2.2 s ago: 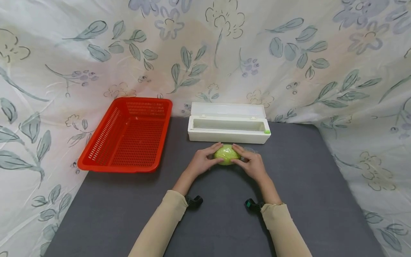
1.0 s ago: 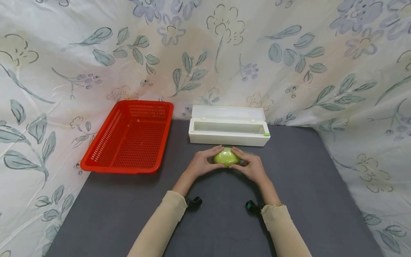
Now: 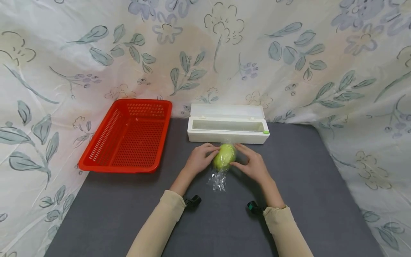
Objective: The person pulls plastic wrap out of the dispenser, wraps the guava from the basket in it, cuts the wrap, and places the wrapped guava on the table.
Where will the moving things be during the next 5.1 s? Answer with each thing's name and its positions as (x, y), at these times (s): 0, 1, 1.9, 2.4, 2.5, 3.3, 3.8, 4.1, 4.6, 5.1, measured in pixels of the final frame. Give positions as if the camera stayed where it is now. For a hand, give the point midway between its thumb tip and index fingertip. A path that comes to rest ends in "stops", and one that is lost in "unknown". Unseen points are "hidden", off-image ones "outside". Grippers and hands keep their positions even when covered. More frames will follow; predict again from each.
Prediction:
left hand: (221, 152) (228, 154) (231, 152) (231, 151) (231, 151) (231, 151) (228, 151) (221, 152) stops
right hand: (234, 155) (232, 154) (254, 151) (233, 153) (232, 152) (241, 149) (239, 149) (240, 148) (237, 148) (234, 149)

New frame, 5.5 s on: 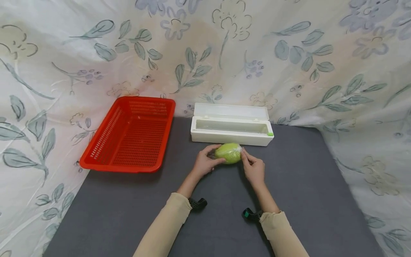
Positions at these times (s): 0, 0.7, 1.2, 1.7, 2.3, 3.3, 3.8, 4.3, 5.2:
left hand: (225, 152) (228, 151) (228, 151) (227, 151) (223, 150) (221, 157) (220, 160) (219, 157) (217, 155)
right hand: (243, 151) (246, 150) (245, 147) (248, 152) (242, 155) (236, 161) (238, 158) stops

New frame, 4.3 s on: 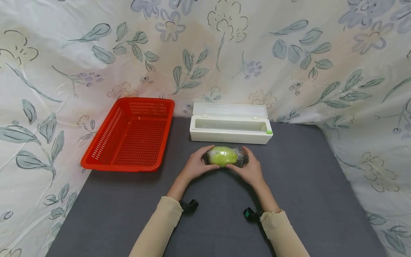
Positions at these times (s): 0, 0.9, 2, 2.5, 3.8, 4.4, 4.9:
left hand: (218, 156) (216, 155) (218, 155) (218, 147) (215, 155) stops

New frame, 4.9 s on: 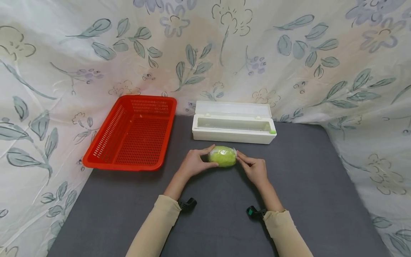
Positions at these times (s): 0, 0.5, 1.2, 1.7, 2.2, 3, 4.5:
green guava in clear plastic wrap: (223, 156) (223, 157) (223, 158) (224, 157) (224, 157) (227, 161) (254, 163)
left hand: (218, 155) (219, 155) (224, 158) (222, 156) (219, 155) (221, 156) (251, 164)
right hand: (238, 156) (237, 154) (236, 156) (237, 160) (241, 157) (232, 162) (262, 166)

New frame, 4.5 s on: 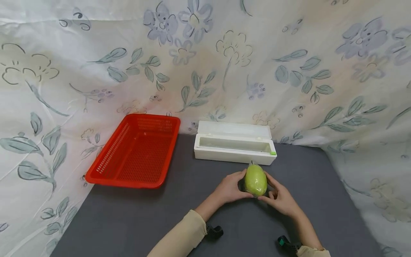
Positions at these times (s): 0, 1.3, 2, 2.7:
green guava in clear plastic wrap: (256, 181) (307, 182) (311, 184) (312, 184)
left hand: (252, 182) (305, 185) (307, 186) (299, 188)
right hand: (263, 185) (316, 187) (321, 189) (329, 192)

